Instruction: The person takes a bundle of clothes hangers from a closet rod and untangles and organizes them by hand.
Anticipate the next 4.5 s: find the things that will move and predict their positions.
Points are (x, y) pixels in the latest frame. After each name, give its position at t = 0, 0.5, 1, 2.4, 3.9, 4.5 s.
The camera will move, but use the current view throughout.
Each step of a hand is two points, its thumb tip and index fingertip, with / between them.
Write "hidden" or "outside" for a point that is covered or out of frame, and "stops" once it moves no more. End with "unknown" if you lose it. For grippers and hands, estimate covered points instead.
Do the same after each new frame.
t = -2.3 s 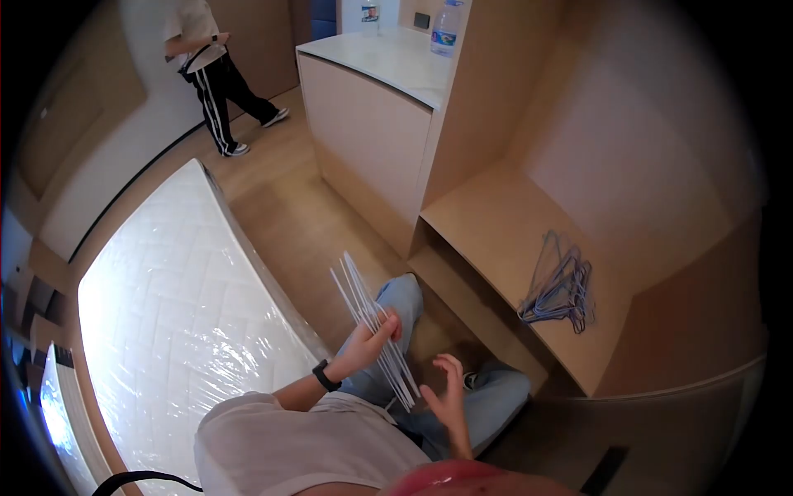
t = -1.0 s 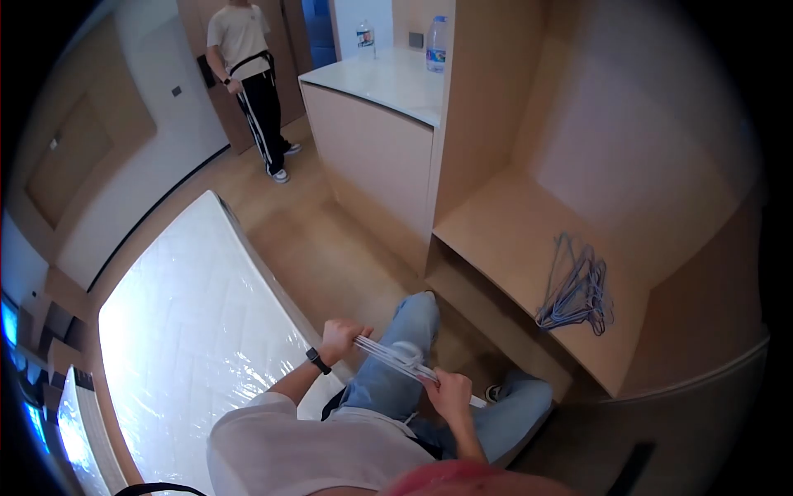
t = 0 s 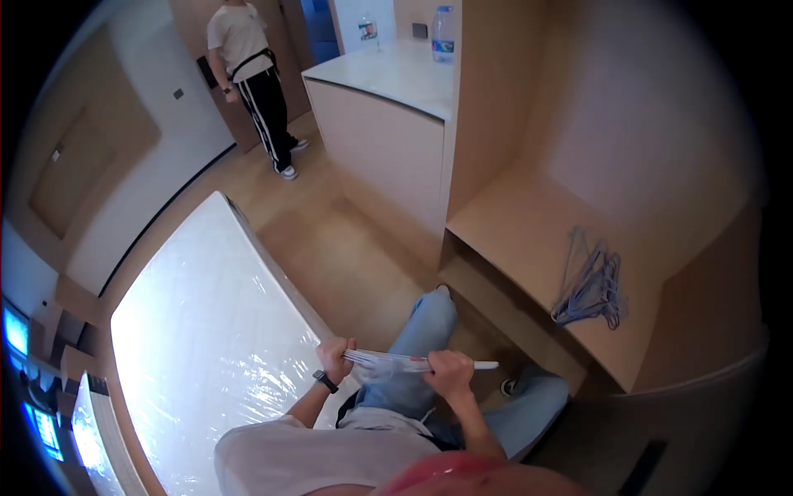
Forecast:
bundle of white wire hangers: (403, 363) (412, 371) (412, 364) (418, 361) (427, 349) (419, 368)
left hand: (354, 342)/(346, 352) (367, 360)/(358, 368) (368, 347)/(360, 356) (374, 320)/(363, 334) (386, 320)/(378, 331) (382, 341)/(375, 346)
right hand: (420, 361)/(436, 370) (436, 369)/(444, 378) (462, 364)/(467, 375) (469, 370)/(472, 384) (476, 364)/(478, 372) (467, 370)/(471, 376)

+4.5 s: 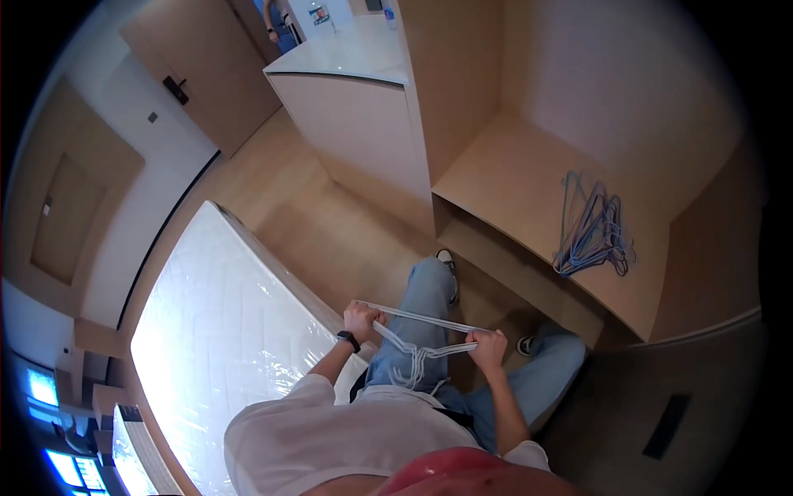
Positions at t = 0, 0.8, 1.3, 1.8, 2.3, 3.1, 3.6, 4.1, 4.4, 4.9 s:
bundle of white wire hangers: (421, 339) (432, 323) (423, 354) (424, 347) (405, 362) (408, 352) (410, 341) (423, 316) (422, 315) (429, 302)
left hand: (381, 316)/(375, 322) (392, 312)/(379, 315) (388, 322)/(383, 316) (381, 337)/(380, 328) (352, 348)/(357, 339) (375, 325)/(369, 320) (369, 329)/(367, 322) (378, 318)/(379, 310) (380, 307)/(377, 300) (391, 296)/(376, 297)
right hand: (470, 334)/(475, 340) (471, 345)/(480, 341) (460, 368)/(473, 364) (466, 374)/(474, 375) (453, 383)/(456, 374) (456, 367)/(463, 365) (454, 361)/(462, 359) (463, 335)/(471, 343) (459, 336)/(465, 345) (461, 319)/(470, 338)

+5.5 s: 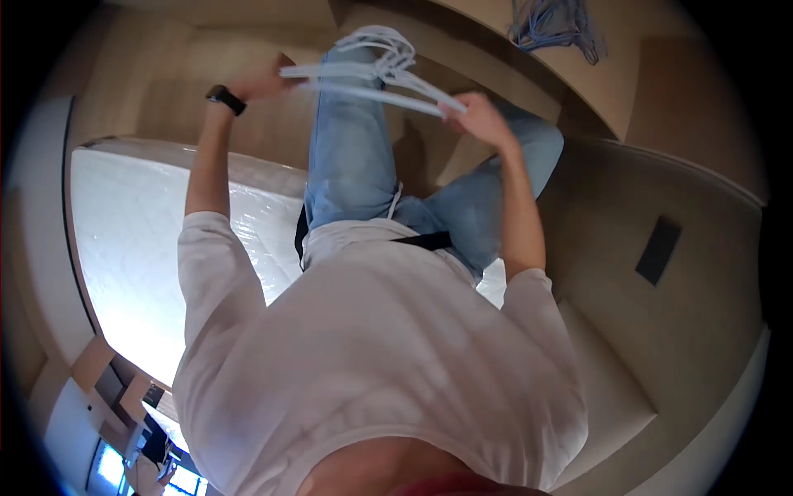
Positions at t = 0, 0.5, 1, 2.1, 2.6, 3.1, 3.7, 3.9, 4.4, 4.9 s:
bundle of white wire hangers: (374, 82) (351, 114) (347, 113) (335, 81) (343, 77) (340, 114) (327, 172) (334, 172) (343, 236) (339, 210)
left hand: (306, 83)/(296, 85) (288, 100)/(283, 96) (287, 121)/(275, 115) (259, 101)/(250, 88) (281, 94)/(269, 99) (270, 127)/(265, 122) (258, 171)/(252, 170) (281, 185)/(274, 184) (291, 235)/(276, 237) (287, 211)/(274, 213)
right hand: (439, 106)/(448, 121) (419, 104)/(427, 103) (411, 119)/(420, 117) (408, 92)/(427, 92) (410, 76)/(435, 86) (417, 116)/(424, 113) (409, 159)/(418, 155) (404, 165)/(417, 166) (412, 210)/(431, 207) (408, 180)/(425, 180)

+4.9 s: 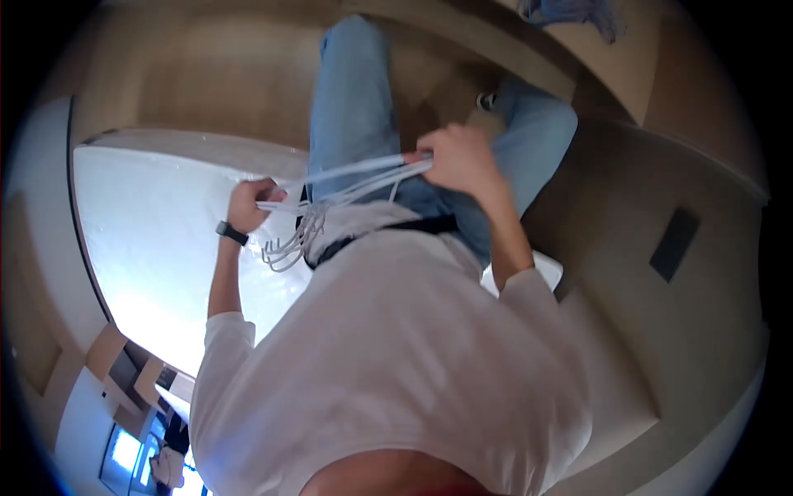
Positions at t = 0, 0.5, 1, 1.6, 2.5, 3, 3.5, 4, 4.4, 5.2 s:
bundle of white wire hangers: (335, 193) (349, 180) (343, 207) (348, 177) (347, 182) (350, 163) (349, 161) (329, 181) (343, 216) (359, 191)
left hand: (283, 195)/(270, 198) (298, 188)/(284, 195) (289, 197)/(275, 200) (288, 171)/(274, 175) (285, 175)/(270, 180) (280, 148)/(265, 149) (291, 156)/(282, 152) (270, 174)/(257, 175) (284, 207)/(271, 206) (296, 175)/(287, 174)
right hand: (405, 161)/(424, 161) (413, 165)/(427, 164) (420, 190)/(435, 185) (415, 158)/(424, 152) (408, 175)/(417, 172) (431, 155)/(432, 148) (423, 157)/(425, 151) (406, 170)/(415, 168) (414, 201)/(425, 201) (432, 182)/(439, 182)

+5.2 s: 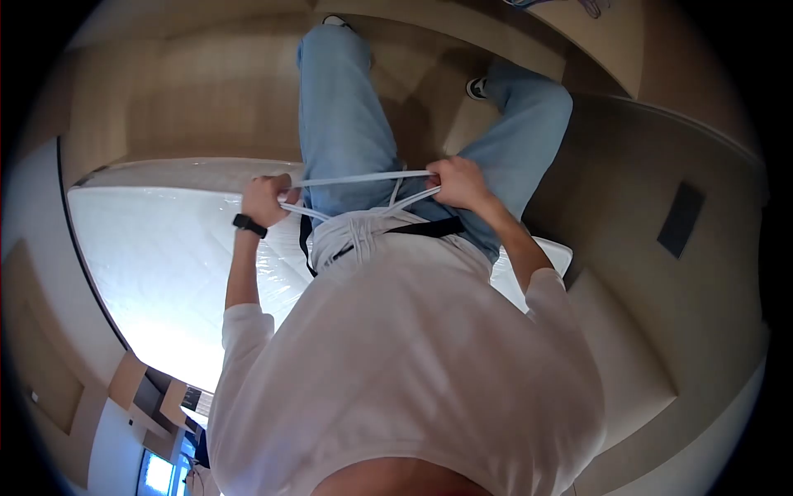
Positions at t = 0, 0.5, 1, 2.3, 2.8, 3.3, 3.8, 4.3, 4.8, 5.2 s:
bundle of white wire hangers: (359, 201) (339, 197) (342, 177) (367, 80) (381, 111) (386, 136) (436, 164) (413, 194) (413, 184) (412, 219)
left hand: (293, 193)/(285, 192) (270, 192)/(259, 194) (281, 178)/(267, 183) (298, 59)/(281, 70) (335, 119)/(320, 124) (373, 120)/(357, 125) (395, 166)/(401, 170) (407, 189)/(428, 161) (408, 193)/(411, 179) (417, 253)/(429, 260)
right hand: (432, 183)/(439, 182) (420, 178)/(433, 175) (419, 170)/(421, 167) (413, 115)/(422, 141) (437, 117)/(442, 130) (438, 131)/(440, 132) (409, 145)/(414, 139) (400, 186)/(402, 172) (398, 187)/(401, 171) (398, 227)/(413, 214)

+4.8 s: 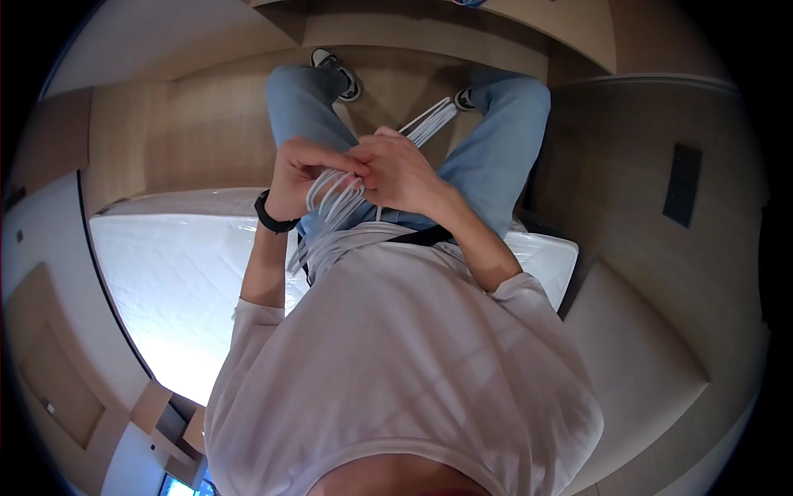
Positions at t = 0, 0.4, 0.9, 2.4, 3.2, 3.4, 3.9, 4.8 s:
bundle of white wire hangers: (369, 180) (372, 212) (367, 264) (409, 140) (369, 128) (355, 128) (357, 126) (404, 61)
left hand: (358, 185)/(361, 173) (365, 237)/(378, 242) (381, 331)/(396, 341) (402, 124)/(415, 107) (342, 110)/(359, 92) (327, 113)/(345, 95) (346, 127)/(348, 85) (350, 48)/(414, 54)
right hand: (362, 187)/(362, 172) (370, 227)/(384, 214) (395, 277)/(391, 274) (395, 160)/(391, 178) (585, 475)/(606, 491) (586, 470)/(599, 490) (597, 449)/(599, 464) (469, 53)/(467, 56)

